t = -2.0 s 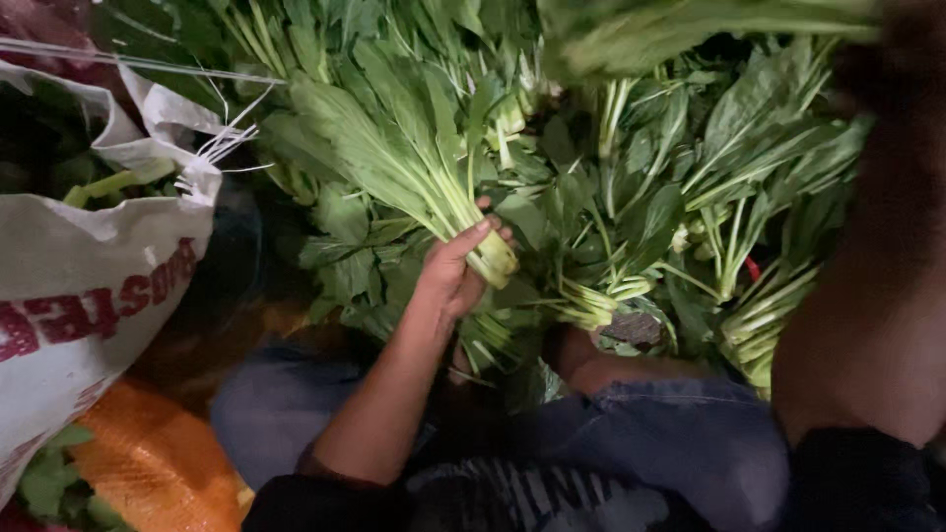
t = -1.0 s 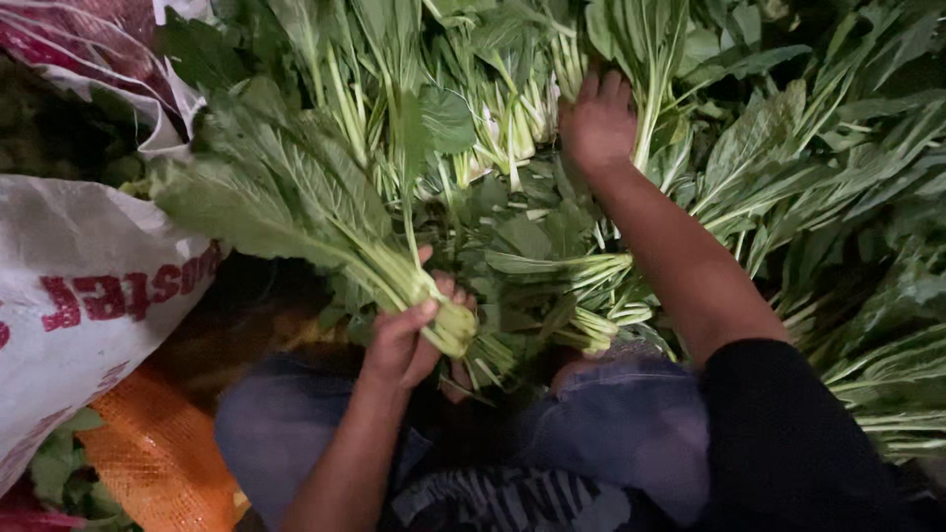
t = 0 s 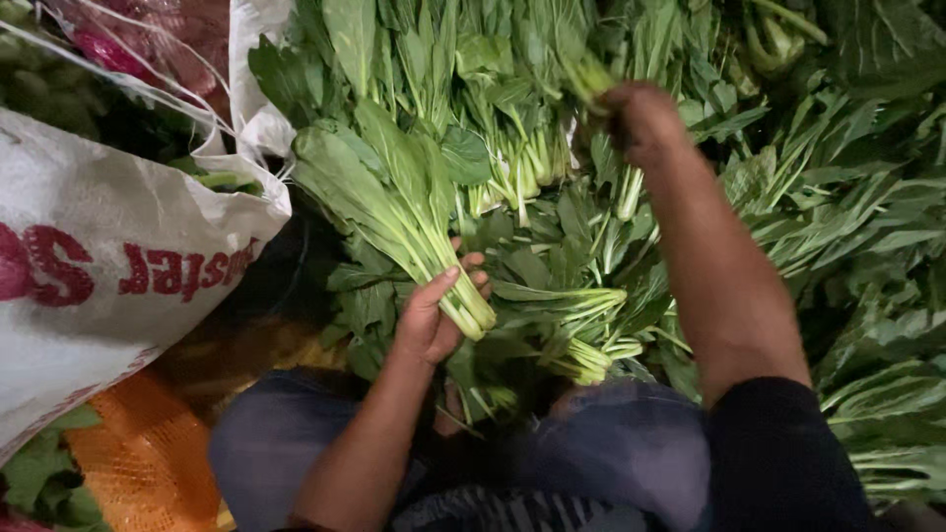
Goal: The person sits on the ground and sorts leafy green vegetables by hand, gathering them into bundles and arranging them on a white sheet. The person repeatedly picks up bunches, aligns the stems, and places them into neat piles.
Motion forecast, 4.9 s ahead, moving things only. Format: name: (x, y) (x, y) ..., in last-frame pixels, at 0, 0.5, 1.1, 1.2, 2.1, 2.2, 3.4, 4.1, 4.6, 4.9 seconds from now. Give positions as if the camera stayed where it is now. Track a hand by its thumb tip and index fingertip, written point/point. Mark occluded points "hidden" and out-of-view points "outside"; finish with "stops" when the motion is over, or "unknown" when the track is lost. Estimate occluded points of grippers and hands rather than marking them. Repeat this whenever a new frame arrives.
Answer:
bunch of leafy greens: (406, 222) (406, 226) (275, 320) (306, 346) (361, 220) (327, 116) (337, 135) (763, 141) (604, 184) (604, 184)
thick bundle of leafy greens: hidden hidden hidden hidden hidden hidden hidden hidden (319, 259) (343, 206)
left hand: (452, 271)/(459, 246) (462, 276)/(463, 244) (364, 420)/(379, 355) (343, 469)/(367, 393) (429, 314)/(375, 280) (377, 176)/(350, 153) (310, 214)/(303, 213) (703, 171)/(695, 152) (301, 363)/(354, 314) (346, 296)/(383, 233)
right hand: (595, 92)/(591, 93) (829, 40)/outside (484, 236)/(487, 201) (488, 213)/(501, 170) (492, 153)/(470, 152) (484, 142)/(499, 170) (431, 167)/(419, 180) (775, 183)/(784, 150) (502, 232)/(508, 182) (617, 234)/(659, 187)

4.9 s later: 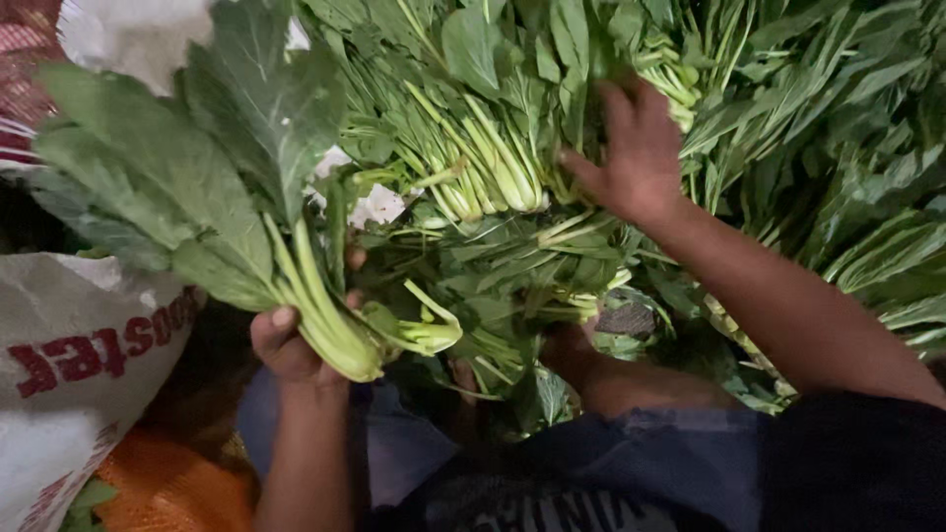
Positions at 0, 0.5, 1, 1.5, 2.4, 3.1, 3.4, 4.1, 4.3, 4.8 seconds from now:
thick bundle of leafy greens: (251, 222) (276, 217) (343, 211) (371, 200) (393, 219) (383, 211) (284, 218) (299, 208) (308, 217) (305, 205)
leafy green plant: hidden (564, 141) (607, 68) (451, 131) (425, 208) hidden hidden hidden hidden hidden
single green leaf stalk: hidden hidden hidden hidden hidden (425, 158) (530, 207) hidden hidden hidden
left hand: (286, 314)/(309, 236) (295, 291)/(321, 228) (366, 251)/(398, 228) (382, 230)/(414, 211) (406, 247)/(434, 234) (406, 261)/(424, 235) (286, 288)/(325, 220) (301, 270)/(326, 210) (308, 257)/(333, 202) (298, 257)/(322, 191)
right hand: (565, 160)/(594, 95) (538, 229)/(556, 178) (650, 66)/(620, 87) (455, 192)/(475, 88) (451, 277)/(454, 223) (432, 241)/(447, 229) (547, 375)/(549, 364) (501, 197)/(495, 165) (505, 224)/(507, 171) (525, 243)/(525, 201)

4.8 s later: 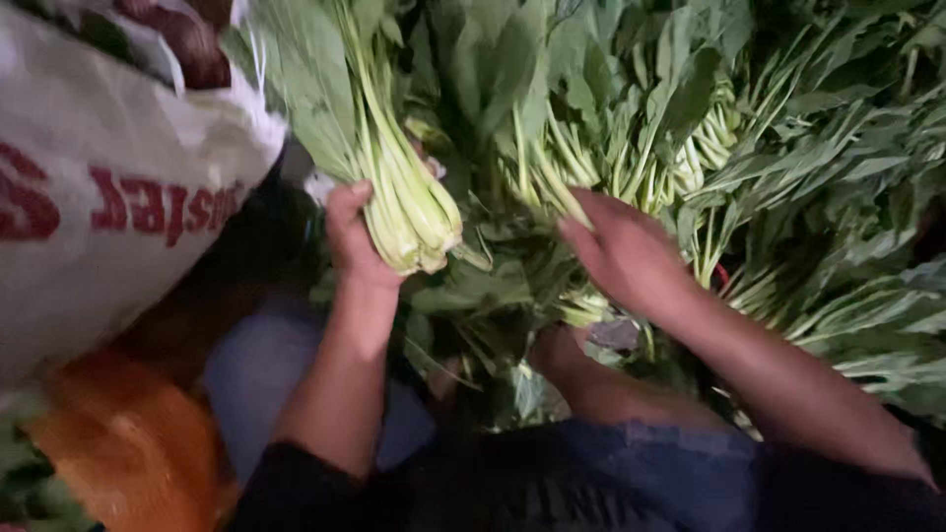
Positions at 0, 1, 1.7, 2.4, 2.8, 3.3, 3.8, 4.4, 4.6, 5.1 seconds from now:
thick bundle of leafy greens: (377, 140) (409, 143) (378, 167) (371, 175) (369, 170) (364, 177) (392, 216) (378, 227) (354, 184) (404, 138)
leafy green plant: (525, 133) (490, 75) (398, 180) hidden hidden hidden hidden hidden hidden hidden
thin leafy green stalk: hidden hidden hidden (481, 250) (478, 252) (532, 247) (575, 338) (523, 343) (568, 256) (438, 110)
left hand: (359, 190)/(393, 133) (415, 179)/(447, 160) (386, 211)/(415, 171) (356, 192)/(402, 159) (352, 190)/(394, 146) (333, 184)/(378, 153) (334, 198)/(354, 185) (309, 200)/(322, 169) (316, 187)/(339, 146) (415, 167)/(448, 154)
right hand: (573, 235)/(574, 197) (506, 124)/(489, 138) (542, 224)/(553, 220) (527, 255)/(526, 243) (495, 246)/(495, 231) (586, 257)/(586, 248) (610, 310)/(608, 300) (589, 339)/(575, 320) (711, 237)/(702, 224) (491, 169)/(491, 169)

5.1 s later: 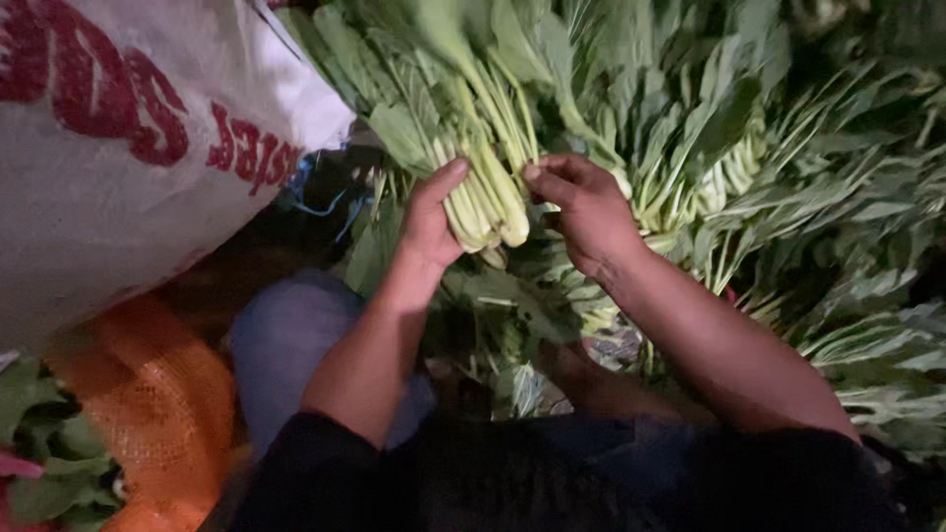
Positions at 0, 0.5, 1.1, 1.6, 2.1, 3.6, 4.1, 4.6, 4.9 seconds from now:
thick bundle of leafy greens: (451, 126) (470, 132) (433, 123) (438, 136) (443, 140) (473, 156) (491, 140) (529, 98) (525, 95)
thin leafy green stalk: (495, 103) (535, 128) (560, 146) hidden hidden hidden hidden hidden hidden
left hand: (458, 154)/(489, 147) (465, 171)/(505, 169) (435, 177)/(465, 154) (421, 176)/(464, 160) (429, 179)/(461, 156) (474, 194)/(500, 192) (493, 190)/(495, 175) (530, 152)/(534, 148) (504, 165)/(509, 157)
right hand: (537, 164)/(534, 165) (533, 215)/(533, 227) (531, 266)/(523, 268) (562, 203)/(567, 174) (546, 213)/(569, 201) (567, 275)/(548, 209) (531, 203)/(545, 184) (563, 166)/(561, 145) (520, 186)/(521, 165)

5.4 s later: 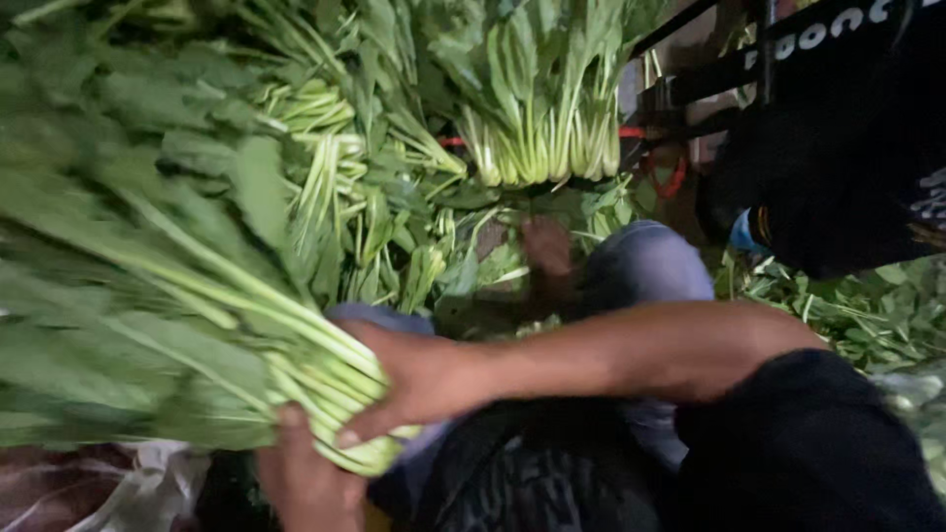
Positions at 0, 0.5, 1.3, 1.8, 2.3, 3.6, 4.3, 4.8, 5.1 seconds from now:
thick bundle of leafy greens: (207, 325) (568, 83) (499, 130) (504, 124) (512, 120) (513, 129) stops
left hand: (276, 407)/(296, 360) (528, 100)/(511, 97) (488, 128)/(435, 119) (493, 145)/(434, 123) (507, 154)/(441, 121) (511, 176)/(455, 135) (491, 156)/(457, 131) (510, 161)/(484, 133) (505, 154)/(487, 125)
right hand: (351, 446)/(317, 341) (589, 161)/(601, 86) (510, 182)/(529, 150) (546, 164)/(552, 152) (555, 162)/(565, 143) (600, 247)/(600, 240) (537, 175)/(539, 139) (542, 186)/(552, 147) (538, 217)/(549, 153)

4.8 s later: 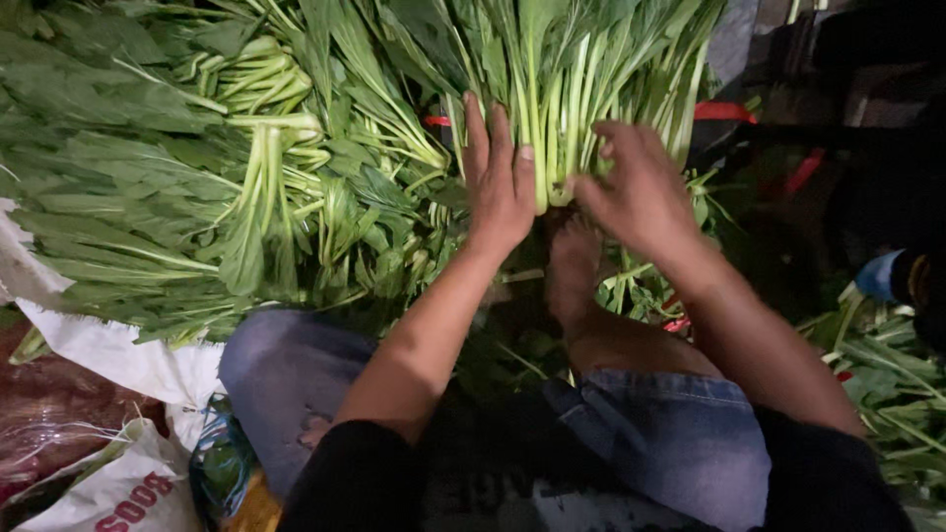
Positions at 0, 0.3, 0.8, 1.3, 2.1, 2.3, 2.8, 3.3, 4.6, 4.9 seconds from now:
thick bundle of leafy greens: (540, 89) (541, 90) (534, 81) (484, 54) stops
small bunch of leafy greens: (262, 199) (262, 199) (262, 199) (262, 199) (262, 199) (259, 188) (401, 262) (167, 256) (279, 273) (283, 280)
left hand: (523, 143)/(493, 97) (519, 132)/(496, 88) (534, 146)/(490, 99) (501, 149)/(449, 108) (382, 146)/(357, 125) (287, 144)/(239, 117) (435, 276)/(391, 232) (161, 321)/(127, 321) (307, 309)/(319, 296) (323, 304)/(313, 271)
right hand: (563, 186)/(589, 126) (555, 225)/(580, 138) (554, 212)/(551, 135) (545, 209)/(547, 129) (544, 188)/(542, 130) (479, 214)/(460, 162) (379, 280)/(370, 240) (474, 295)/(456, 285) unknown

